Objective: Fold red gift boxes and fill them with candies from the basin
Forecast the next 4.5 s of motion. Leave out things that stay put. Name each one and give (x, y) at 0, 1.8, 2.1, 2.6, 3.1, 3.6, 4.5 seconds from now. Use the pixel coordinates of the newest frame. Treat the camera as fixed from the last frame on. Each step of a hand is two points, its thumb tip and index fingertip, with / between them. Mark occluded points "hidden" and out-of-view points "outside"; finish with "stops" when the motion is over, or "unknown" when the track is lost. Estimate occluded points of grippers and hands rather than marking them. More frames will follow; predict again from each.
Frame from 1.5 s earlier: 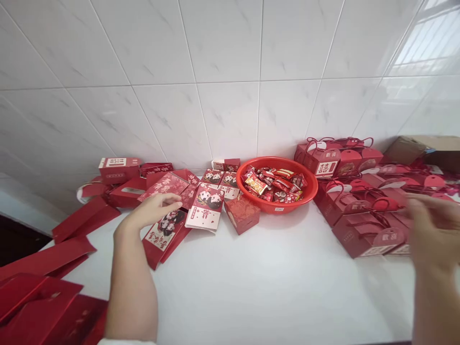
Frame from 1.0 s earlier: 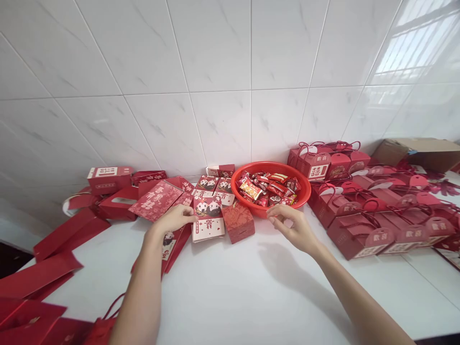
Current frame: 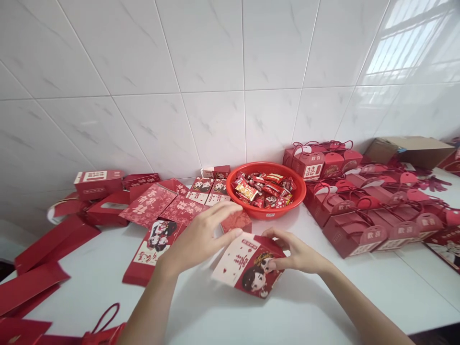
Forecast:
red and cream gift box with cartoon faces: (249, 265) (260, 258) stops
handful of red wrapped candies: hidden hidden (267, 180) (272, 182) (275, 183) stops
left hand: (241, 230)/(244, 216) (244, 198)/(245, 207) (261, 198)/(260, 199) (259, 212)/(265, 203) (263, 209)/(269, 207) (265, 201)/(272, 197) (265, 179)/(266, 176)
right hand: (267, 268)/(260, 243) (259, 204)/(263, 201) (258, 186)/(262, 187) (268, 177)/(268, 180) (271, 171)/(270, 175) (277, 167)/(276, 174) (277, 168)/(278, 177)

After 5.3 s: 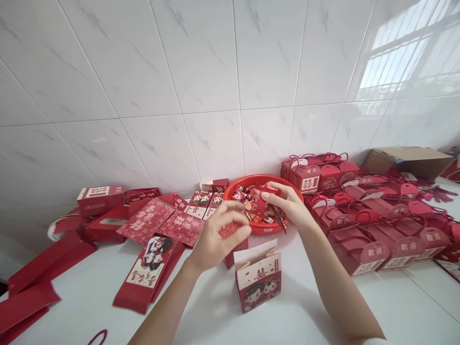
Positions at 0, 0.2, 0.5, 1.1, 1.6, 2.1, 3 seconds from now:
red and cream gift box with cartoon faces: (259, 279) (257, 274) (252, 257) (251, 257) (250, 259) (250, 259) (248, 253)
handful of red wrapped candies: (270, 204) (273, 210) (269, 216) (262, 226) hidden hidden hidden
left hand: (249, 227)/(249, 227) (253, 251)/(259, 262) (255, 236)/(260, 239) (254, 251)/(257, 224) (255, 252)/(254, 227) (255, 251)/(254, 229) (241, 242)/(248, 243)
right hand: (261, 193)/(262, 193) (264, 207)/(268, 206) (262, 215)/(262, 213) (245, 217)/(247, 222) (234, 215)/(247, 224) (233, 220)/(242, 228) (252, 233)/(259, 239)

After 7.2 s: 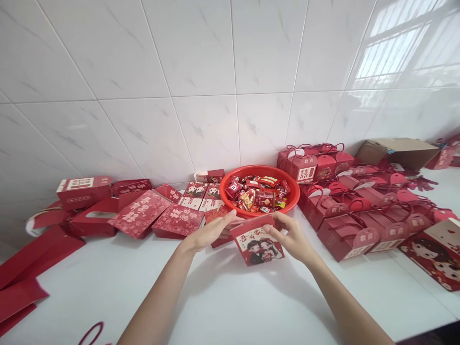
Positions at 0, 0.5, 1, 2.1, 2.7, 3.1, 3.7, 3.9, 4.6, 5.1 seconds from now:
left hand: (241, 211)/(252, 228) (246, 219)/(236, 234) (242, 213)/(249, 221) (252, 206)/(253, 202) (257, 198)/(261, 198) (256, 217)/(272, 206) (264, 194)/(266, 190) (267, 189)/(264, 185) (263, 182)/(269, 188) (262, 180)/(268, 185)
right hand: (262, 226)/(263, 228) (267, 217)/(263, 217) (263, 203)/(265, 197) (265, 181)/(269, 181) (270, 182)/(271, 178) (269, 183)/(270, 179) (273, 181)/(273, 177) (270, 182)/(271, 179) stops

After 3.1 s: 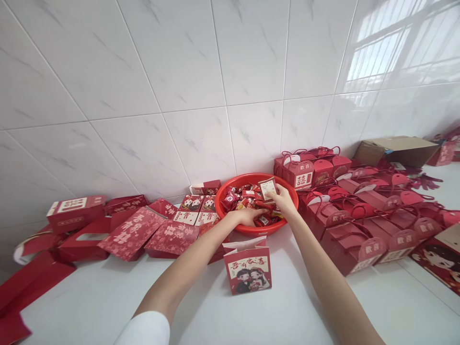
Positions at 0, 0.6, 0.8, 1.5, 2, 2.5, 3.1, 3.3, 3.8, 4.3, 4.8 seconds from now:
left hand: (254, 231)/(271, 217) (261, 205)/(263, 201) (264, 200)/(261, 195) (259, 192)/(266, 199) (258, 191)/(265, 196) (256, 195)/(257, 188) (261, 200)/(255, 184) (259, 200)/(254, 186) (260, 197)/(256, 188) (261, 196)/(257, 187) (262, 197)/(259, 193)

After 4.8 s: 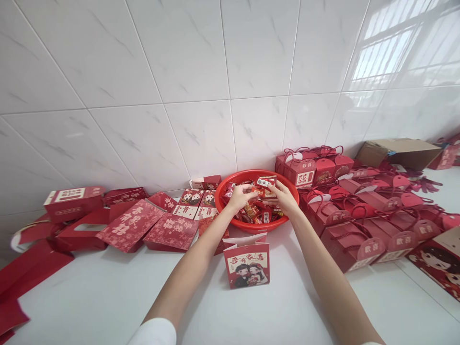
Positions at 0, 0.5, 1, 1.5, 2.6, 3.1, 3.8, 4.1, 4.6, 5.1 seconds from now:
handful of candies with cream packet: (266, 186) (265, 187) (268, 187) (265, 186) (256, 205) (251, 213) (250, 239) (250, 241) (254, 246) hidden
left hand: (263, 193)/(259, 189) (263, 193)/(260, 188) (263, 195)/(260, 187) (260, 188)/(257, 185) (246, 239)/(246, 234) (247, 260)/(250, 227) (247, 261)/(252, 226) (247, 262)/(253, 226) (246, 262)/(252, 228) (246, 259)/(251, 232)
right hand: (265, 185)/(264, 181) (262, 187)/(263, 184) (263, 188)/(264, 186) (263, 188)/(262, 184) (256, 215)/(250, 201) (249, 224)/(248, 216) (253, 244)/(244, 240) (254, 243)/(242, 240) (260, 240)/(245, 246) (255, 231)/(250, 226)

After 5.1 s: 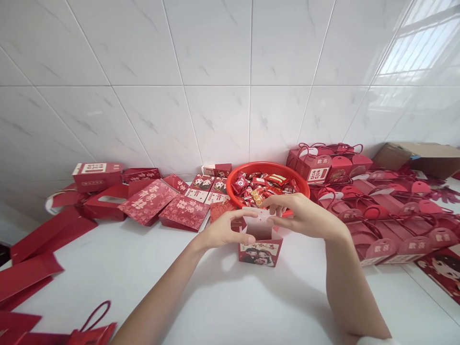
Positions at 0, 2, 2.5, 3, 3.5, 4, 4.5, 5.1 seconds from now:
red gift box with bride and groom picture: (260, 244) (262, 244) (262, 244) (262, 244) (262, 244) (270, 258) (262, 242) (261, 238)
small red and white wrapped candy: hidden (275, 207) (273, 208) (271, 199) (272, 198) (272, 192) (278, 193) hidden
right hand: (268, 217)/(263, 212) (274, 203)/(273, 204) (274, 208)/(272, 210) (275, 199)/(271, 199) (274, 198)/(273, 197) (275, 192)/(276, 185) (281, 191)/(282, 184) (272, 222)/(259, 195)

